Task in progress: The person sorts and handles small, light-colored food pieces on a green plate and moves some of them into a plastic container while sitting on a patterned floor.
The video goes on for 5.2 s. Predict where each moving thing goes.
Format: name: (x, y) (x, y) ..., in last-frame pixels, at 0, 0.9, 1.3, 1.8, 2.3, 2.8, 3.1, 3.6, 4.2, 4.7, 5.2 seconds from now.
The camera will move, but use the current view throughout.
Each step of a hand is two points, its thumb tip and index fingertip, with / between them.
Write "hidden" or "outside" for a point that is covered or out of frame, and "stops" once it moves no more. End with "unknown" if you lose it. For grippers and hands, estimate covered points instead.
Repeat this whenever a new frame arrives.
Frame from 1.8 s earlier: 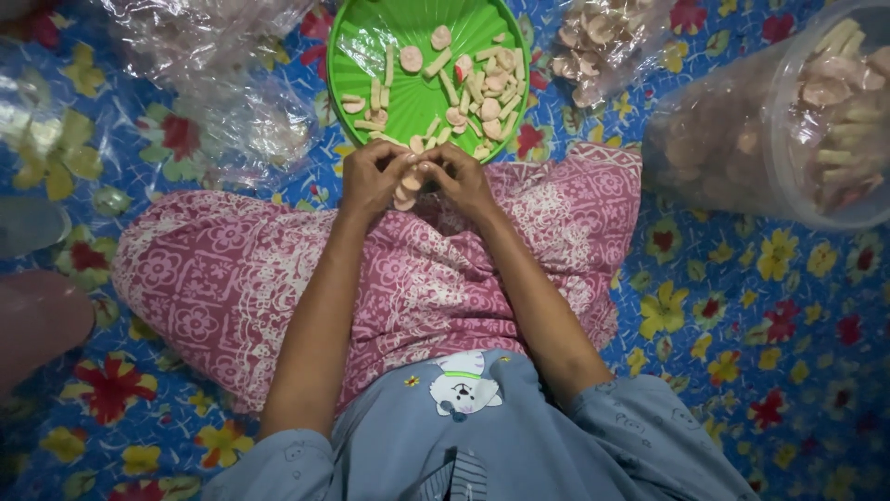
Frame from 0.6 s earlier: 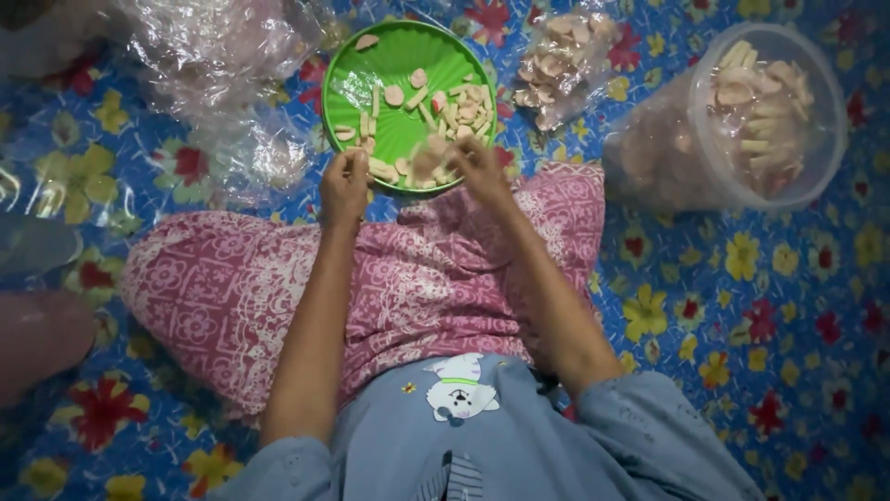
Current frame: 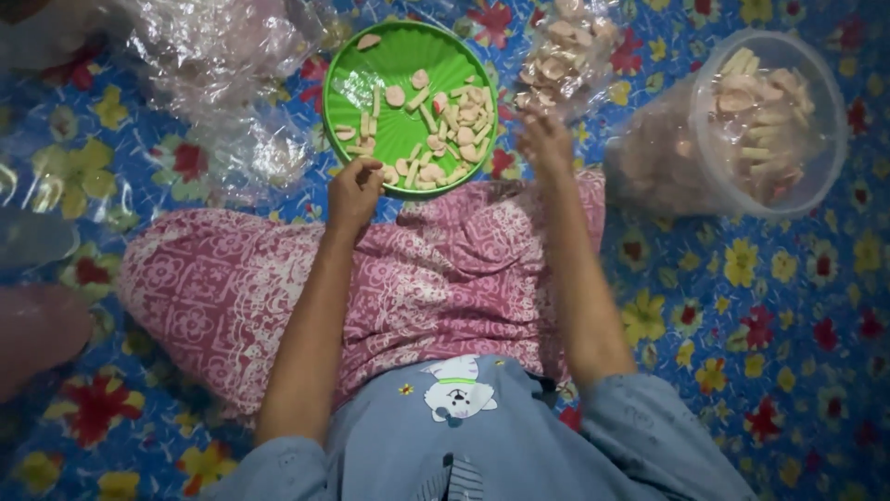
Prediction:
small clear plastic bag for pale sticks: hidden hidden (281, 146) (309, 136) (338, 146) (391, 162) (416, 183) (416, 181) (409, 170) stops
left hand: (379, 178)/(380, 168) (291, 153)/(264, 131) (281, 137)/(278, 132) (307, 145)/(298, 116) (318, 152)/(309, 122) (356, 153)/(354, 141) (414, 183)/(412, 173) (413, 184)/(409, 181) (403, 166)/(397, 166) (403, 162)/(399, 160) (394, 169)/(395, 154)
right hand: (527, 116)/(528, 105) (413, 178)/(413, 166) (381, 153)/(380, 142) (347, 138)/(348, 140) (385, 148)/(384, 151) (429, 174)/(430, 174) (418, 181)/(419, 180) (410, 193)/(415, 188) (426, 178)/(412, 175) (424, 174)/(416, 166) (427, 181)/(421, 171)

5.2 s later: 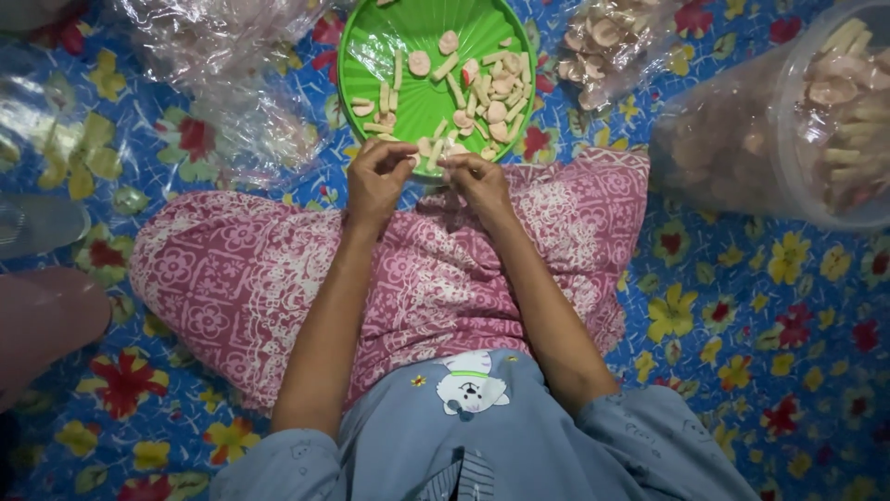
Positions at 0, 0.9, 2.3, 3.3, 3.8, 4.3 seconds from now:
small clear plastic bag for pale sticks: (428, 160) (373, 149) (421, 153) (361, 131) (369, 149) (404, 158)
left hand: (414, 164)/(416, 149) (370, 158)/(356, 141) (416, 168)/(412, 145) (365, 149)/(356, 136) (364, 149)/(347, 133) (391, 162)/(382, 144)
right hand: (451, 177)/(445, 166) (453, 163)/(439, 148) (428, 158)/(429, 148) (413, 131)/(413, 120) (396, 165)/(400, 152) (429, 166)/(429, 150)

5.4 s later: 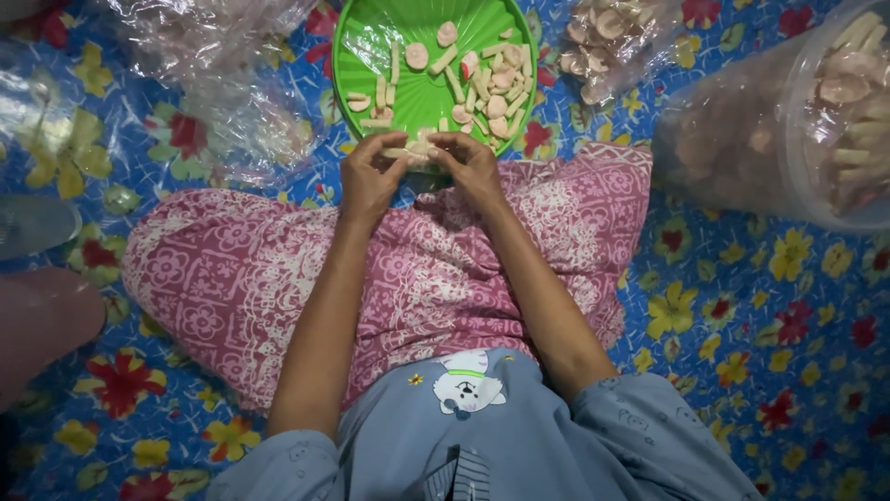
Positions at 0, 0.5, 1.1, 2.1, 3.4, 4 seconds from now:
small clear plastic bag for pale sticks: (414, 152) (415, 158) (370, 149) (368, 141) (412, 161) (402, 170)
left hand: (415, 161)/(406, 136) (410, 164)/(412, 138) (380, 158)/(360, 121) (384, 151)/(359, 112) (413, 175)/(406, 145) (413, 187)/(397, 141)
right hand: (429, 155)/(431, 139) (430, 158)/(433, 149) (393, 158)/(408, 132) (428, 162)/(424, 146) (423, 172)/(430, 166) (417, 186)/(430, 156)

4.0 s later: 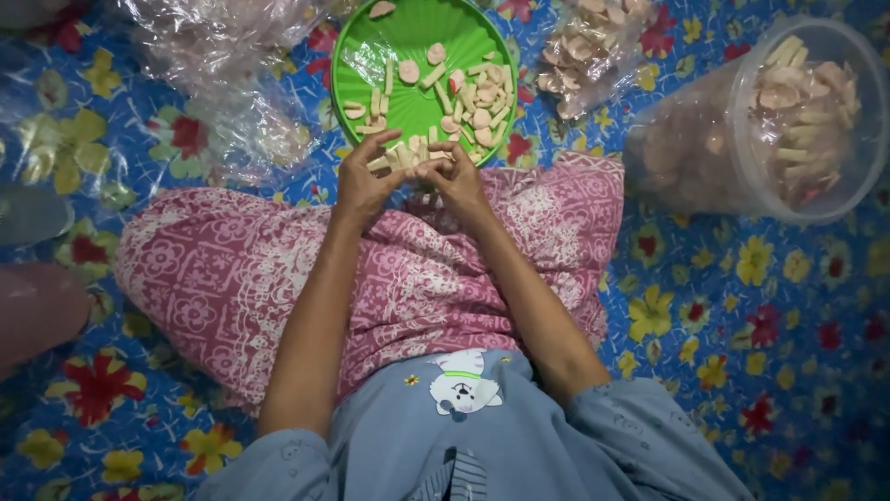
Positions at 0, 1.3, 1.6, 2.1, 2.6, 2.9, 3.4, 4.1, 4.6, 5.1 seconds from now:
small clear plastic bag for pale sticks: (403, 159) (361, 128) (375, 137) (400, 154) (409, 158) (409, 169) stops
left hand: (413, 175)/(399, 131) (376, 128)/(342, 92) (391, 144)/(364, 106) (403, 168)/(389, 126) (408, 172)/(396, 153) (413, 171)/(404, 156) (412, 157)/(407, 146) (405, 145)/(400, 144) (401, 154)/(399, 155) (407, 164)/(403, 162)
right hand: (417, 172)/(429, 146) (420, 138)/(418, 123) (425, 154)/(420, 143) (426, 161)/(422, 149) (423, 162)/(431, 149) (421, 163)/(426, 145) (410, 165)/(412, 149) (410, 160)/(413, 150) (415, 160)/(417, 150) (412, 171)/(420, 149)

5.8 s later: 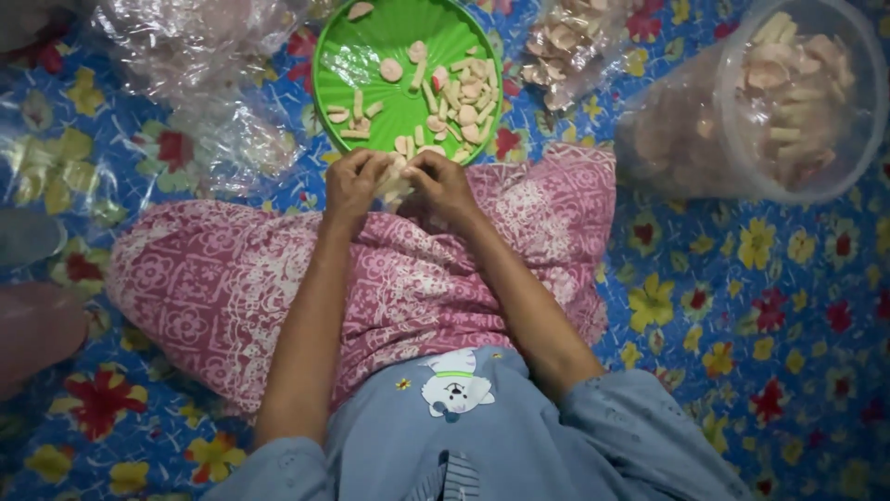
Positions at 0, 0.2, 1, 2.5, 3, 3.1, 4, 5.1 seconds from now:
small clear plastic bag for pale sticks: (394, 182) (433, 131) outside stops
small empty clear plastic bag: hidden hidden hidden (240, 124) (233, 119) (223, 112) (316, 151) (319, 132)
left hand: (388, 160)/(388, 167) (364, 139)/(362, 126) (242, 139)/(221, 114) (217, 138)/(209, 133) (209, 125)/(192, 119) (226, 123)/(152, 81) (281, 127)/(268, 133) (351, 187)/(319, 126)
right hand: (404, 174)/(405, 174) (460, 121)/(457, 119) (501, 98)/(510, 76) (262, 107)/(263, 84) (248, 92)/(248, 87) (240, 92)/(240, 91) (334, 161)/(329, 131) (356, 130)/(357, 120)

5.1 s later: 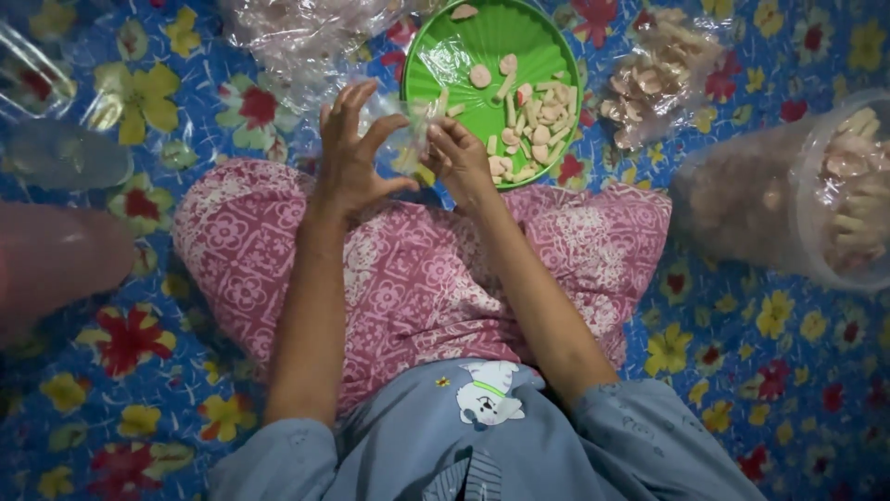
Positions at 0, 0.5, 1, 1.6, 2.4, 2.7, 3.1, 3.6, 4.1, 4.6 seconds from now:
small empty clear plastic bag: (400, 128) (388, 123) (403, 118) (464, 171) (475, 170) (477, 170) (482, 182) (462, 149) (464, 155) (474, 163)
left hand: (419, 188)/(407, 124) (285, 83)/(284, 83) (389, 126)/(409, 111) (474, 187)/(471, 159) (469, 171)/(458, 178) (465, 174)/(466, 151) (476, 198)/(482, 161) (458, 161)/(448, 135) (455, 165)/(450, 138) (456, 177)/(456, 152)
right hand: (434, 133)/(435, 123) (424, 131)/(420, 125) (426, 135)/(424, 124) (470, 163)/(469, 160) (481, 178)/(473, 182) (498, 198)/(487, 187) (491, 197)/(477, 183) (494, 163)/(500, 143) (493, 164)/(499, 161) (495, 165)/(497, 156)

